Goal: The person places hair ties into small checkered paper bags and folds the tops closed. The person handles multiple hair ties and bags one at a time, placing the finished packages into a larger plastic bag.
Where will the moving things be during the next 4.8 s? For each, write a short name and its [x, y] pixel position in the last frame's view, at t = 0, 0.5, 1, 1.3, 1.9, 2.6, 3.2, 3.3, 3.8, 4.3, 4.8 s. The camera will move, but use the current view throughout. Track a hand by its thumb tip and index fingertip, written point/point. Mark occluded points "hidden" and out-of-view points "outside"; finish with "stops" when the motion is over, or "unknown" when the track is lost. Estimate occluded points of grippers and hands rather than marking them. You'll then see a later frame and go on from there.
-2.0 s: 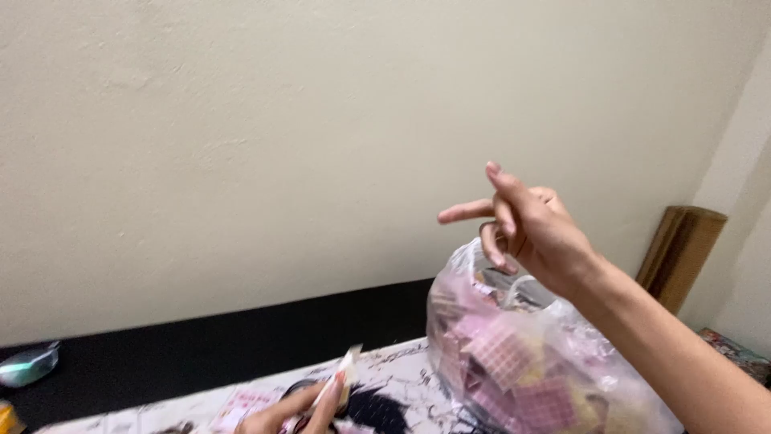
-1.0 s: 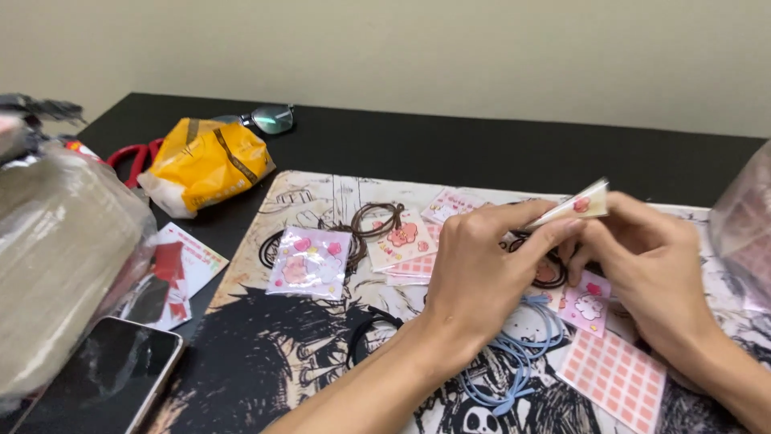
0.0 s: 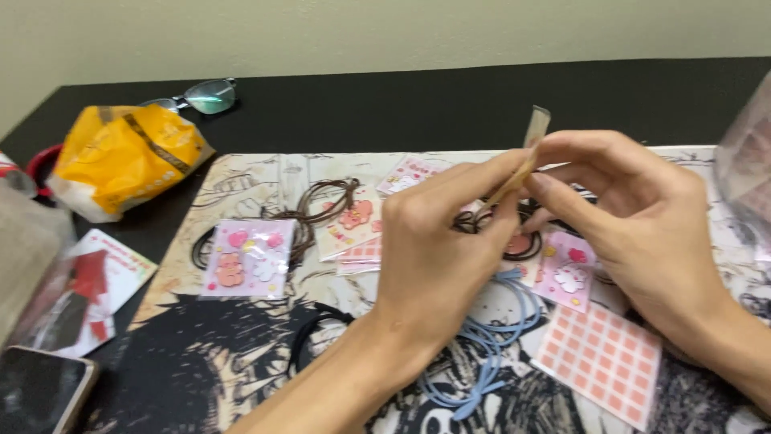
yellow checkered small bag: [520, 166] [530, 163] [519, 163] [506, 162] [500, 182] [518, 158] [520, 167] [515, 166] [510, 165] [529, 160] [473, 172]
left hand: [519, 191]/[534, 146] [521, 193]/[543, 173] [527, 169]/[537, 207] [512, 170]/[500, 228] [536, 189]/[536, 195] [509, 190]/[542, 125] [518, 193]/[542, 142] [522, 188]/[539, 131] [521, 194]/[525, 146] [517, 185]/[536, 157] [489, 168]/[504, 140]
right hand: [533, 187]/[532, 149] [539, 185]/[535, 151] [547, 177]/[550, 139] [548, 185]/[556, 136] [528, 194]/[520, 156] [534, 190]/[531, 158] [542, 181]/[533, 161] [536, 184]/[524, 157] [531, 179]/[533, 148] [562, 148]/[550, 140] [532, 175]/[525, 146]

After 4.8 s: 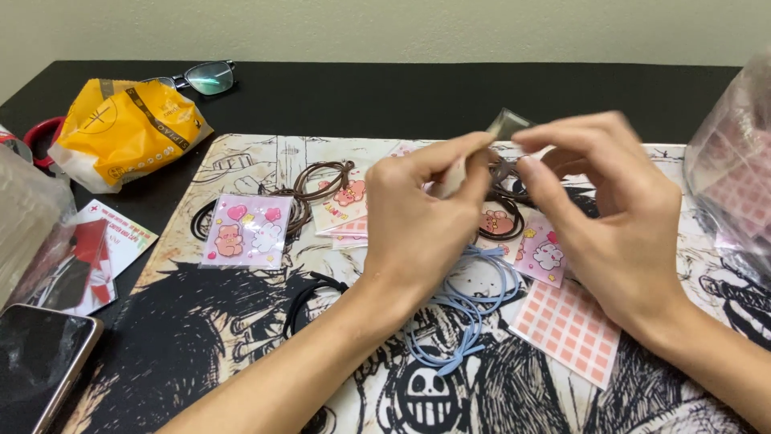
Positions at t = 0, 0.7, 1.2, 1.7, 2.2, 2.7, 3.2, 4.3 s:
yellow checkered small bag: [470, 159] [443, 155] [464, 166] [486, 176] [487, 174] [473, 166] [490, 173] [522, 159]
light blue hair tie: [482, 280] [463, 258] [492, 205] [536, 200] [541, 198] [532, 175] [542, 180] hidden
left hand: [485, 156]/[500, 130] [471, 148]/[483, 164] [495, 168]/[496, 189] [518, 175]/[521, 150] [522, 180]/[536, 154] [522, 172]/[529, 149] [538, 186]/[530, 155] [525, 148]/[526, 136]
right hand: [524, 163]/[518, 137] [497, 234]/[490, 233] [517, 190]/[500, 172] [530, 184]/[534, 163] [528, 187]/[528, 160] [564, 142]/[514, 160] [530, 173]/[508, 183] [534, 162]/[495, 161]

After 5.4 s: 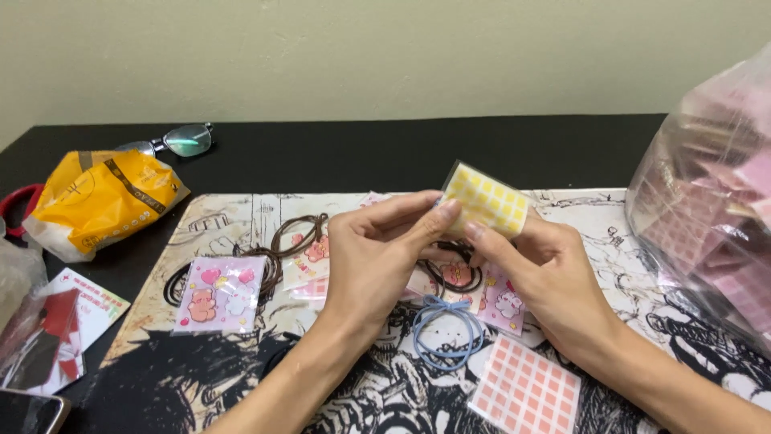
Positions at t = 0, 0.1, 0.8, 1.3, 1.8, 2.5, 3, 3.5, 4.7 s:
yellow checkered small bag: [484, 203] [483, 200] [472, 243] [464, 226] [472, 241] [473, 237] [461, 218] [460, 220] [641, 66]
left hand: [454, 208]/[454, 196] [452, 206]/[451, 193] [505, 265]/[501, 258] [475, 224]/[480, 221] [481, 242]/[487, 240] [480, 242]/[487, 238] [467, 225]/[471, 215] [469, 210]/[467, 204] [612, 101]/[612, 101]
right hand: [473, 232]/[456, 216] [475, 233]/[461, 212] [496, 214]/[488, 196] [500, 205]/[485, 191] [494, 197]/[464, 212] [475, 212]/[458, 216] [489, 207]/[479, 204] [491, 211]/[483, 201] [724, 15]/[687, 40]

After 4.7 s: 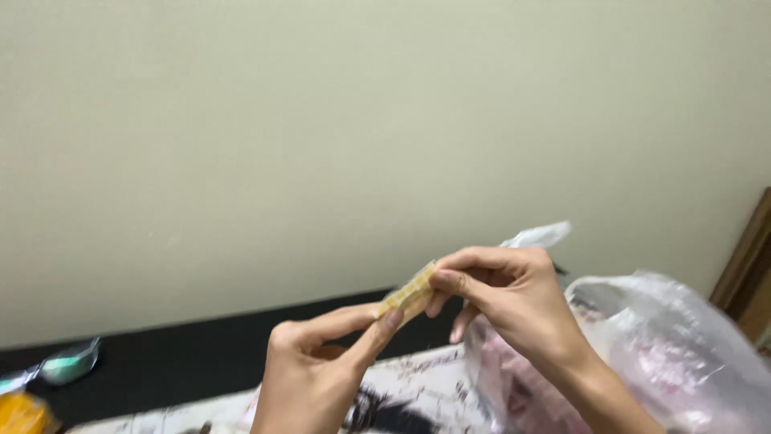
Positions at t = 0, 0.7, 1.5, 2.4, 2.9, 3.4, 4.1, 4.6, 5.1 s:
pink checkered small bag: hidden hidden outside outside [292, 386] [309, 372] [311, 408] [317, 411] [325, 418]
left hand: [398, 317]/[404, 312] [446, 365]/[444, 372] outside [335, 422]/[333, 425] [303, 357]/[311, 368] [318, 382]/[320, 352] [338, 402]/outside [342, 422]/[349, 389] [340, 428]/[350, 387]
right hand: [434, 273]/[426, 282] [551, 304]/[512, 291] [356, 424]/[332, 412] [365, 402]/[358, 404] [383, 371]/[373, 376] [383, 381]/[376, 366] [359, 409]/[350, 386] [355, 405]/[350, 383] [363, 388]/[360, 377]

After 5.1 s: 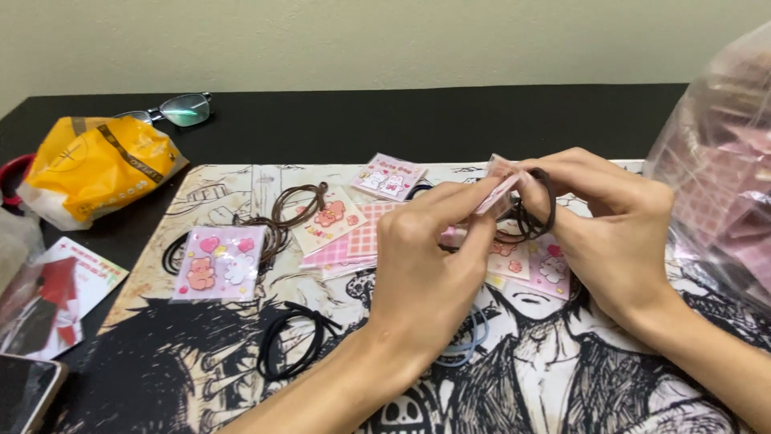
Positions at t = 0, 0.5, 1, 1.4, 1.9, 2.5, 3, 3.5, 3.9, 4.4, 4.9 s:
pink checkered small bag: [496, 187] [495, 185] [465, 206] [441, 200] [464, 209] [466, 208] [452, 200] [468, 204] [475, 204] [495, 194] [503, 172]
dark brown hair tie: [531, 203] [552, 191] [532, 205] [543, 217] [521, 222] [521, 212] [512, 194] [520, 190] hidden hidden hidden
left hand: [489, 215]/[511, 168] [494, 200]/[497, 157] [497, 203]/[504, 172] [479, 191]/[472, 164] [499, 205]/[495, 171] [504, 210]/[501, 175] [498, 200]/[490, 170] [519, 212]/[508, 170] [526, 214]/[514, 171] [541, 216]/[515, 167] [491, 189]/[481, 162]
right hand: [516, 180]/[513, 167] [534, 167]/[524, 154] [514, 188]/[507, 174] [518, 195]/[521, 172] [514, 200]/[510, 186] [510, 198]/[507, 182] [568, 151]/[497, 187] [514, 184]/[489, 215] [517, 181]/[492, 230] [522, 173]/[515, 227] [517, 179]/[488, 199]

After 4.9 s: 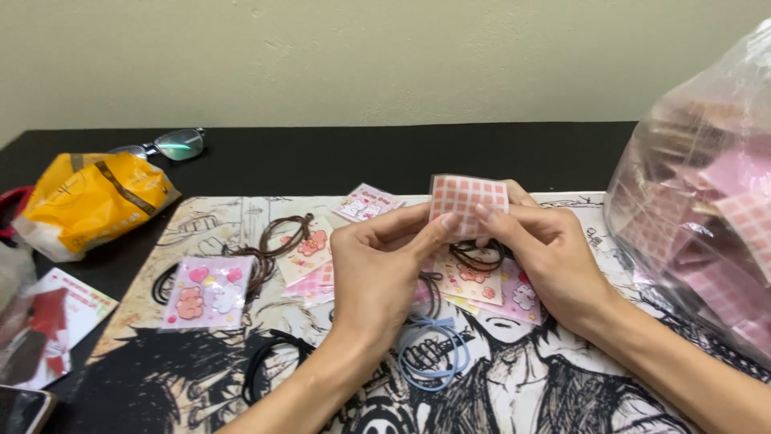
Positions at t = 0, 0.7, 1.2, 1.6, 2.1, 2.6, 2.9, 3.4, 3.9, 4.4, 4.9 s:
pink checkered small bag: [469, 206] [475, 209] [475, 207] [455, 194] [460, 211] [458, 231] [459, 226] [470, 244] [468, 240] [452, 224] [447, 231]
left hand: [456, 222]/[449, 197] [464, 222]/[458, 197] [460, 224]/[453, 195] [441, 211]/[437, 194] [482, 252]/[475, 217] [473, 229]/[476, 214] [473, 227]/[478, 225] [491, 252]/[495, 260] [480, 248]/[488, 246] [469, 230]/[475, 221] [453, 215]/[456, 207]
right hand: [481, 212]/[457, 230] [477, 223]/[471, 255] [467, 244]/[449, 223] [476, 226]/[465, 205] [497, 202]/[504, 152] [494, 205]/[480, 198] [503, 198]/[479, 197] [483, 214]/[464, 229] [469, 220]/[457, 234] [485, 212]/[470, 214] [480, 217]/[466, 212]

